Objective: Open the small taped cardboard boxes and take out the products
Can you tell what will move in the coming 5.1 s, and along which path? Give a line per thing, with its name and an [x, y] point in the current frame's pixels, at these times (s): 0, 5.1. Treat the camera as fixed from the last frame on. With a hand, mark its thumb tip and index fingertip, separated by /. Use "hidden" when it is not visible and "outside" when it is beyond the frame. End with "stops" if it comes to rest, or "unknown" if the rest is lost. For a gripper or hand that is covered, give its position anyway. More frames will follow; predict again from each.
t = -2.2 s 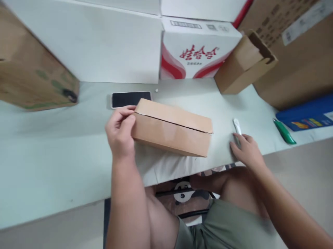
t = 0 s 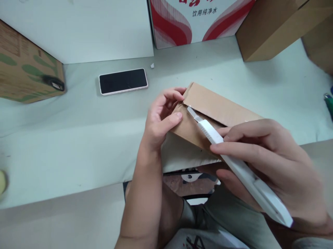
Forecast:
narrow brown cardboard box: [213, 119] [236, 152]
white utility knife: [239, 168] [244, 102]
left hand: [185, 117]/[182, 102] [189, 105]/[187, 114]
right hand: [218, 165]/[207, 151] [227, 115]/[233, 105]

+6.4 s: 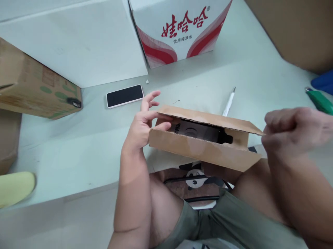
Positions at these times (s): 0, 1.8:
narrow brown cardboard box: [206, 138] [229, 129]
labelled bottle with black cap: [200, 133] [223, 131]
left hand: [172, 126]/[166, 124] [216, 112]/[201, 120]
right hand: [291, 111]/[290, 134] [241, 158]/[245, 137]

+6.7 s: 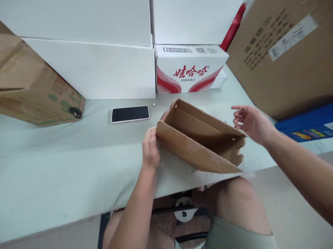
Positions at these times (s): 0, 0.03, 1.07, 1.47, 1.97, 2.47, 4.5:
narrow brown cardboard box: [200, 138] [201, 139] [249, 92] [236, 83] [230, 80] stops
white utility knife: hidden hidden [221, 136] [221, 136] [221, 136] hidden [274, 142]
taped cardboard box with green print: [37, 84] [37, 84] [37, 84] [37, 84] [37, 84] [40, 91] [210, 153]
left hand: [151, 131]/[163, 128] [152, 133]/[164, 130] [157, 136]/[170, 132] [158, 132]/[170, 130] [154, 133]/[167, 131] [129, 139]/[130, 145] [190, 161]/[181, 139]
right hand: [234, 108]/[230, 108] [234, 113]/[230, 113] [276, 105]/[279, 99] [264, 85]/[253, 91] [191, 115]/[190, 115] [36, 120]/[15, 105] [274, 146]/[270, 134]

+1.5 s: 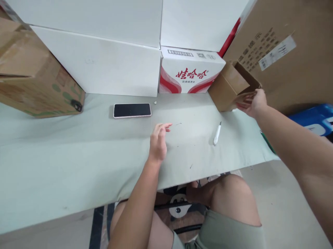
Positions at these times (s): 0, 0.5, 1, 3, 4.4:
white utility knife: [217, 134] [217, 134] hidden [263, 139] [236, 168]
taped cardboard box with green print: [39, 77] [39, 77] [40, 79] [209, 148] [223, 152]
left hand: [163, 125]/[173, 125] [160, 126]/[170, 126] [135, 131]/[136, 137] [195, 150]/[186, 132] [201, 168]/[197, 137]
right hand: [256, 91]/[247, 95] [191, 114]/[190, 114] [42, 108]/[19, 90] [263, 143]/[259, 133] [228, 173]/[231, 174]

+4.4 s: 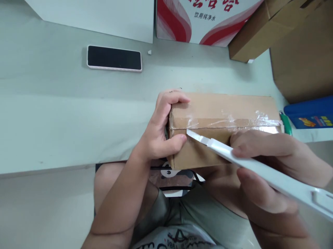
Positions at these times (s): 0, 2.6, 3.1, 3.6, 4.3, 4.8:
white utility knife: [263, 171] hidden outside outside [305, 114] hidden
taped cardboard box with green print: [224, 129] [265, 137] [247, 136] [248, 139] [260, 137] [237, 134]
left hand: [188, 147]/[191, 103] [182, 151]/[186, 101] [187, 146]/[187, 103] [191, 138]/[194, 104] [177, 119]/[161, 117] [191, 126]/[191, 115]

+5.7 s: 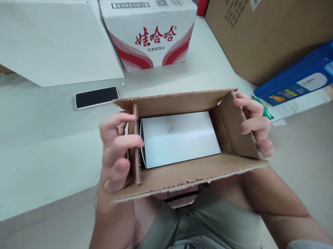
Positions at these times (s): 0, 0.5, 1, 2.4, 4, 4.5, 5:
taped cardboard box with green print: [176, 137] [168, 146] [156, 146] [164, 149] [174, 153] [133, 159] [138, 150]
pale blue product carton: [170, 129] [158, 138] [145, 139] [165, 152] hidden [138, 163] [175, 131]

